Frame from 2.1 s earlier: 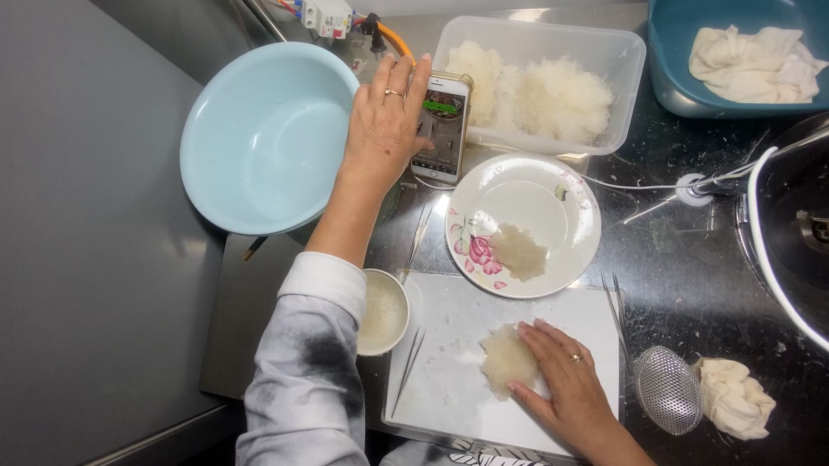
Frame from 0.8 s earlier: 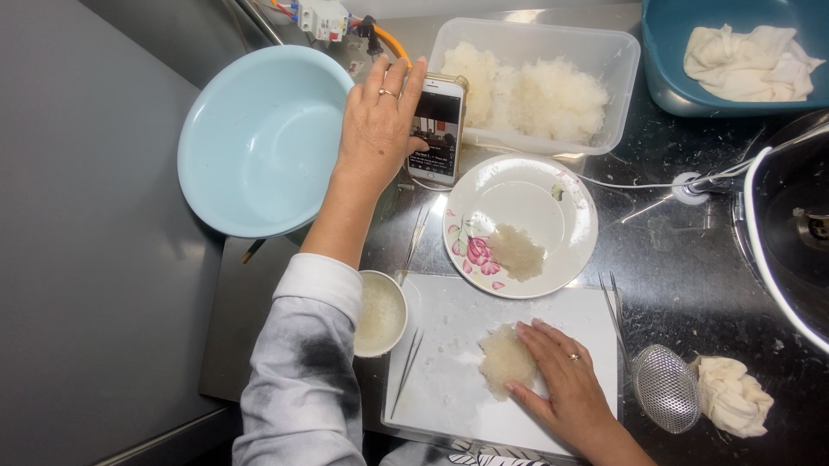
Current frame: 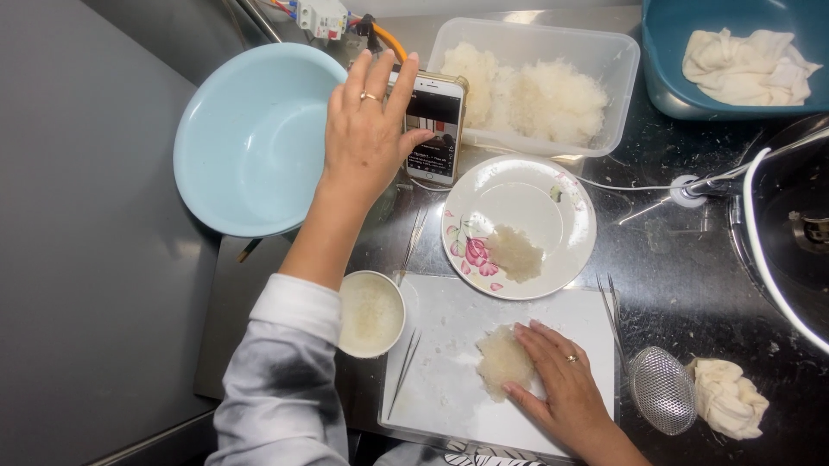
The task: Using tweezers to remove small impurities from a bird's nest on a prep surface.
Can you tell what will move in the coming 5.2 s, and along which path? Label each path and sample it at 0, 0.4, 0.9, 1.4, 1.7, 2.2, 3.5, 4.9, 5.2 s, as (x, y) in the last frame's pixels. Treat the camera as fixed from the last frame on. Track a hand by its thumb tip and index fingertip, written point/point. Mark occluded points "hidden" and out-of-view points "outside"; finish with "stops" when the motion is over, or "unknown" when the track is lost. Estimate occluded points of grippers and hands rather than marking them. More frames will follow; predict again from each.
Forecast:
metal tweezers: (404, 373) (404, 374) (404, 375) (403, 376) (472, 393) (473, 419) (440, 388) (456, 388) (447, 393)
left hand: (430, 132)/(411, 61) (435, 359)/(425, 333) (414, 402)/(384, 385) (386, 396)/(382, 399) (448, 419)/(445, 420) (488, 423)/(485, 410) (438, 392)/(444, 380) (459, 392)/(467, 379) (450, 397)/(456, 384)
right hand: (505, 387)/(517, 336) (508, 388)/(518, 339) (515, 387)/(524, 340) (535, 371)/(542, 340) (502, 403)/(520, 361) (506, 398)/(507, 387) (514, 351)/(514, 336) (498, 384)/(522, 341) (496, 390)/(518, 337)

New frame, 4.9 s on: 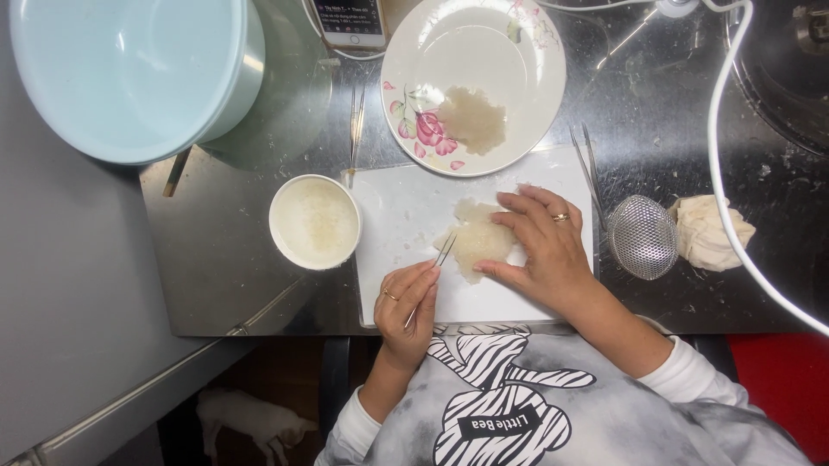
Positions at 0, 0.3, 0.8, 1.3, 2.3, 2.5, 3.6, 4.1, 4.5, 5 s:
metal tweezers: (429, 280) (421, 286) (435, 308) (438, 307) (437, 307) (436, 308) (427, 297) (424, 294) (335, 310) (335, 304)
left hand: (433, 283)/(440, 269) (424, 289)/(429, 276) (440, 312)/(443, 297) (442, 311)/(446, 298) (442, 309)/(448, 297) (441, 312)/(447, 299) (418, 301)/(430, 291) (414, 294)/(428, 285) (334, 313)/(334, 296) (334, 302)/(336, 294)
right hand: (475, 267)/(494, 219) (473, 273)/(488, 215) (475, 268)/(476, 232) (481, 261)/(478, 231) (476, 263)/(483, 256) (477, 262)/(485, 257) (472, 269)/(477, 252) (473, 263)/(474, 262) (488, 279)/(500, 217) (471, 248)/(473, 220)

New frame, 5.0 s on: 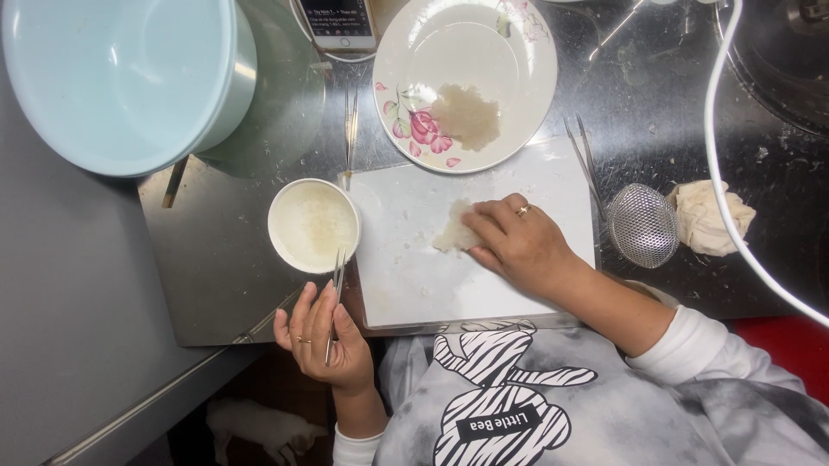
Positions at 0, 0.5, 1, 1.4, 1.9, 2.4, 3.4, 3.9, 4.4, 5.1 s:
metal tweezers: (334, 306) (342, 307) (362, 313) (445, 278) (444, 277) (448, 273) (441, 293) (441, 291) (446, 297) (436, 294)
left hand: (333, 304)/(334, 296) (340, 305)/(341, 297) (362, 312)/(362, 303) (451, 281)/(456, 269) (447, 284)/(453, 270) (453, 281)/(459, 268) (444, 298)/(450, 285) (446, 297)/(451, 284) (449, 303)/(457, 291) (438, 299)/(445, 286)
right hand: (467, 244)/(468, 216) (488, 225)/(486, 208) (507, 231)/(490, 210) (492, 236)/(484, 211) (492, 238)/(483, 213) (492, 238)/(483, 214) (488, 240)/(481, 227) (487, 237)/(482, 226) (478, 251)/(476, 236) (486, 245)/(493, 244)

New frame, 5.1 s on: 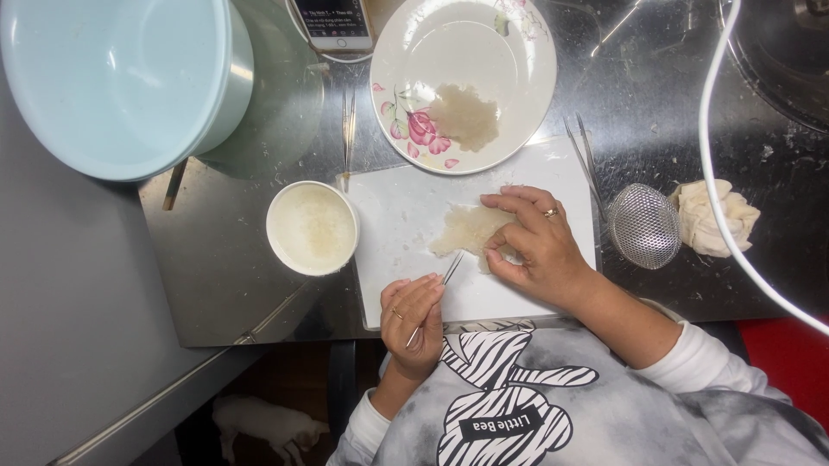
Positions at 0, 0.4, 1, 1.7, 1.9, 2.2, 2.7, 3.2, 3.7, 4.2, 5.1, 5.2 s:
metal tweezers: (435, 298) (436, 294) (437, 294) (431, 298) (427, 298) (441, 300) (331, 309) (438, 301) (438, 296) (438, 296) (427, 293) (428, 293)
left hand: (437, 302)/(445, 289) (439, 298)/(445, 284) (440, 297)/(446, 284) (432, 302)/(440, 289) (427, 303)/(434, 290) (441, 305)/(449, 293) (333, 309)/(332, 298) (443, 306)/(447, 293) (444, 302)/(448, 287) (442, 303)/(448, 288) (420, 299)/(430, 286) (421, 300)/(432, 286)
right hand: (486, 247)/(493, 246) (485, 247)/(492, 246) (485, 247)/(492, 245) (486, 247)/(493, 246) (484, 249)/(488, 247) (472, 261)/(472, 249) (477, 259)/(476, 257) (476, 256)/(476, 252) (475, 256)/(475, 250) (476, 256)/(476, 251) (476, 265)/(471, 248) (479, 259)/(476, 255)

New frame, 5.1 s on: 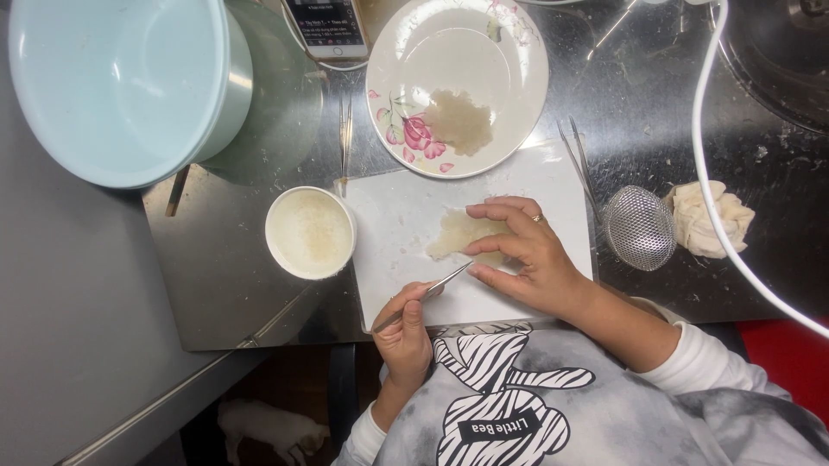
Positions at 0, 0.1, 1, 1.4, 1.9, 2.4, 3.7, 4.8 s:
metal tweezers: (424, 295) (424, 295) (321, 318) (365, 316) (432, 275) (437, 272) (360, 315) (429, 278)
left hand: (416, 302)/(426, 288) (418, 302)/(428, 288) (322, 322)/(319, 307) (368, 310)/(370, 301) (436, 278)/(440, 265) (440, 275)/(445, 261) (360, 310)/(365, 302) (434, 282)/(438, 268)
right hand: (471, 268)/(466, 251) (474, 261)/(471, 258) (489, 238)/(471, 230) (479, 247)/(464, 226) (480, 241)/(472, 221) (482, 241)/(474, 221) (470, 263)/(465, 249) (479, 250)/(474, 230)

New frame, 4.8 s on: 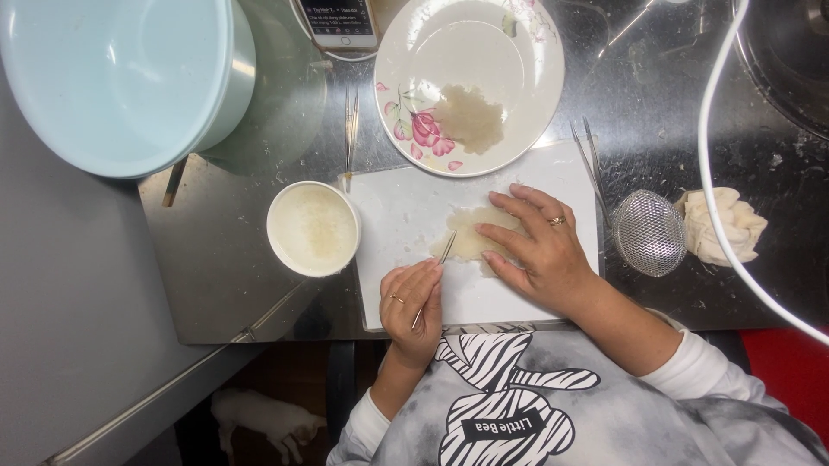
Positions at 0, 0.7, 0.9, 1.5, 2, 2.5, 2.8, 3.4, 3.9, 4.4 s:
metal tweezers: (434, 280) (448, 295) (436, 307) (350, 316) (441, 281) (440, 278) (439, 278) (453, 294) (346, 322) (373, 315)
left hand: (439, 283)/(443, 270) (452, 298)/(459, 287) (443, 306)/(449, 296) (351, 312)/(350, 304) (448, 287)/(450, 274) (446, 282)/(450, 269) (445, 283)/(449, 270) (457, 300)/(463, 288) (350, 317)/(349, 310) (376, 313)/(377, 302)
right hand: (485, 252)/(481, 231) (478, 256)/(474, 237) (484, 249)/(484, 245) (458, 292)/(453, 248) (489, 248)/(489, 223) (492, 243)/(490, 222) (493, 243)/(489, 222) (481, 252)/(482, 236) (503, 235)/(500, 215) (465, 285)/(462, 246)

